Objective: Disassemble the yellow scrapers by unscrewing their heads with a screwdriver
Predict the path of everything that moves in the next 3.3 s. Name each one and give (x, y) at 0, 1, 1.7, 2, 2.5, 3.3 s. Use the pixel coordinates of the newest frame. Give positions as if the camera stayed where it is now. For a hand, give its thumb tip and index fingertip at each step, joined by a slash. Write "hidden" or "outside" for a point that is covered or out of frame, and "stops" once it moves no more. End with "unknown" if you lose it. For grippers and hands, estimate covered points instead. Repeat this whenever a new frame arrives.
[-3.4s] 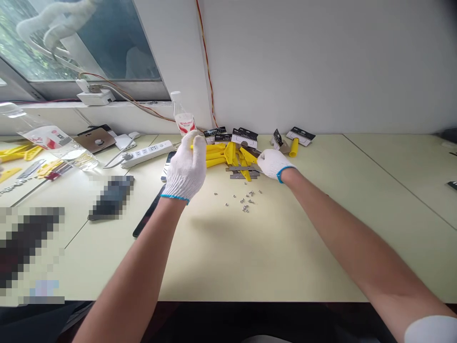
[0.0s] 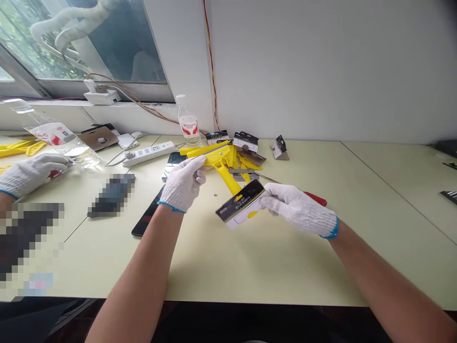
red-handled screwdriver: (300, 193) (300, 193) (291, 189) (299, 184) (271, 184) (265, 196)
yellow scraper with metal blade: (224, 171) (238, 174) (216, 177) stops
black and white cardboard sleeve: (243, 204) (267, 147) stops
left hand: (209, 158)/(203, 159) (217, 159)/(212, 159) (227, 158)/(223, 165) (217, 156)/(214, 164) (223, 165)/(221, 166) (224, 172)/(223, 171)
right hand: (261, 197)/(262, 205) (246, 194)/(252, 195) (294, 193)/(302, 190) (303, 190)/(310, 195) (271, 189)/(279, 201) (266, 201)/(276, 212)

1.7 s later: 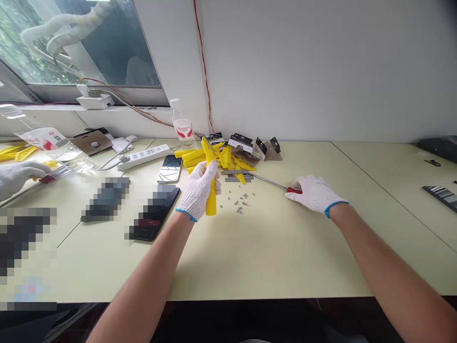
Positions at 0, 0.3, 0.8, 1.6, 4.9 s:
red-handled screwdriver: (284, 188) (292, 183) (263, 183) (258, 195) hidden
left hand: (221, 159)/(217, 166) (211, 157)/(209, 165) (218, 166)/(215, 167) (219, 172)/(218, 172) unknown
right hand: (287, 191)/(295, 189) (296, 189)/(303, 193) (264, 188)/(272, 200) (259, 200)/(270, 210) unknown

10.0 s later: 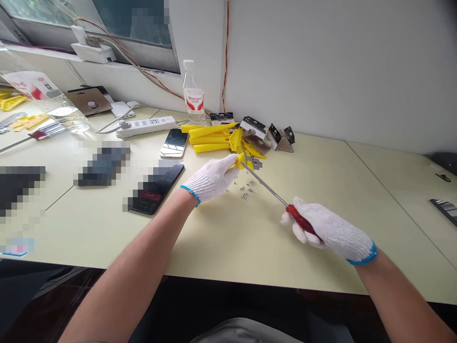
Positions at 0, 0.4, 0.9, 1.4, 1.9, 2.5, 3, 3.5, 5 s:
right hand: (290, 198)/(288, 223) (288, 201)/(288, 224) (287, 201)/(291, 221) (287, 206)/(289, 220) (287, 206)/(285, 228) (284, 210)/(292, 226) (286, 212)/(288, 222) (283, 211)/(286, 222) (286, 205)/(281, 220)

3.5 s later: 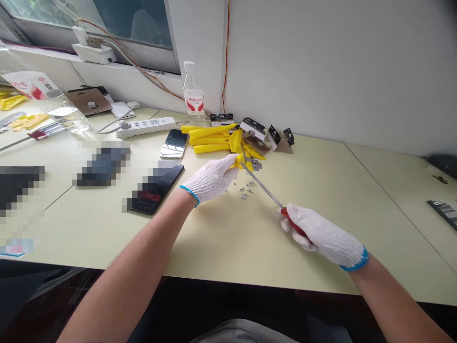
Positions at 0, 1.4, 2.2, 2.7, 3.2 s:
right hand: (282, 212)/(284, 223) (285, 206)/(280, 221) (284, 220)/(285, 223) (289, 211)/(287, 226) (293, 211)/(289, 205)

